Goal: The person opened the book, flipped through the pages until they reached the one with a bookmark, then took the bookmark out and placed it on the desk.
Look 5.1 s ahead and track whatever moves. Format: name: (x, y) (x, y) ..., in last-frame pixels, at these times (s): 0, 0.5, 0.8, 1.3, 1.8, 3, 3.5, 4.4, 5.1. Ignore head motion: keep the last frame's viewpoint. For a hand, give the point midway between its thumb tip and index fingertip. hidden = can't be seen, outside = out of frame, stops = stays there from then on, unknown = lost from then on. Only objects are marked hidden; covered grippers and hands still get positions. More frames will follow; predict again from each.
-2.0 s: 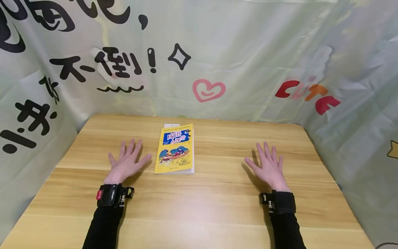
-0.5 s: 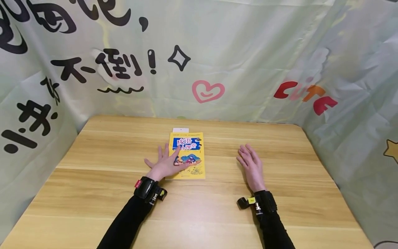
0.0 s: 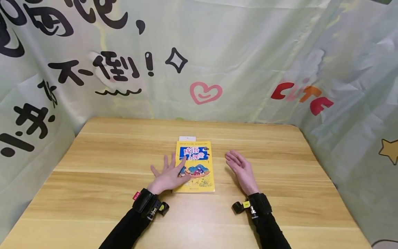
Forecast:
yellow paperback book: (194, 167) (202, 174) (202, 175) (202, 175) (202, 174) (187, 170) stops
green and white bookmark: (187, 139) (194, 144) stops
left hand: (191, 166) (197, 174) (197, 176) (211, 195) (208, 195) (172, 167) (196, 189) (198, 193) (195, 182)
right hand: (234, 156) (222, 167) (223, 168) (222, 175) (222, 181) (215, 186) (215, 186) (214, 182) (219, 172)

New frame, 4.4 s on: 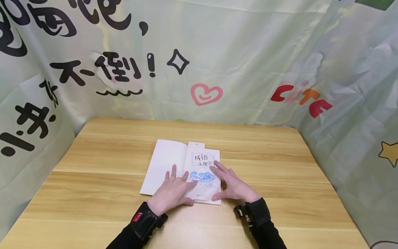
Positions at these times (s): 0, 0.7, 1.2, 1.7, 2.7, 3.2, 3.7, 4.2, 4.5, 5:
left hand: (198, 194) (195, 183) (183, 161) (167, 170) (183, 188) (195, 192) (195, 192) (195, 193) (193, 187) (183, 165)
right hand: (215, 183) (220, 173) (216, 182) (216, 183) (215, 185) (214, 187) (214, 184) (213, 179) (215, 173) (214, 181)

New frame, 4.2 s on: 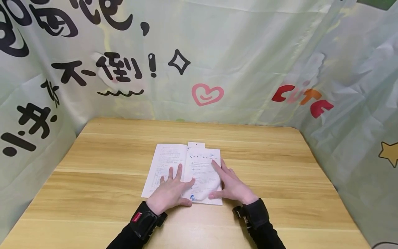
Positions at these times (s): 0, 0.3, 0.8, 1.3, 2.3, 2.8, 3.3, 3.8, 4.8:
left hand: (196, 193) (194, 187) (184, 165) (165, 166) (190, 185) (197, 196) stops
right hand: (214, 179) (217, 174) (215, 181) (215, 187) (214, 188) (214, 187) (215, 184) (219, 182) (218, 179)

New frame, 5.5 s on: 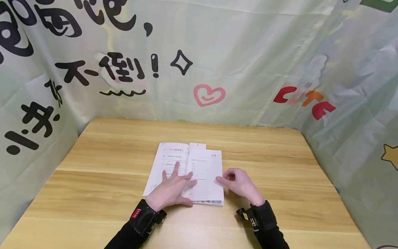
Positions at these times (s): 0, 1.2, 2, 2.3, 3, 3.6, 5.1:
left hand: (198, 195) (169, 168) (183, 182) (191, 195) (199, 196) stops
right hand: (223, 181) (209, 179) (211, 194) (211, 196) (211, 197) (213, 185) (221, 183)

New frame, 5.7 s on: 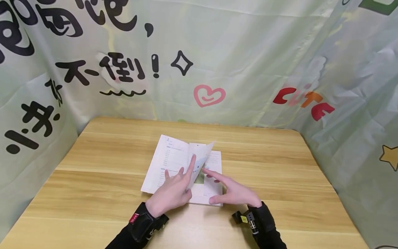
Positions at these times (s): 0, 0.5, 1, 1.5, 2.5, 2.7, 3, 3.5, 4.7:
green and white bookmark: (200, 176) (200, 176) (200, 176) (200, 176) (197, 169) (197, 168) (197, 168) (210, 164) (236, 160)
left hand: (195, 174) (186, 172) (189, 170) (172, 157) (169, 159) stops
right hand: (209, 185) (205, 184) (204, 187) (205, 186) (204, 171) (204, 171) (206, 170) (220, 165) (247, 163)

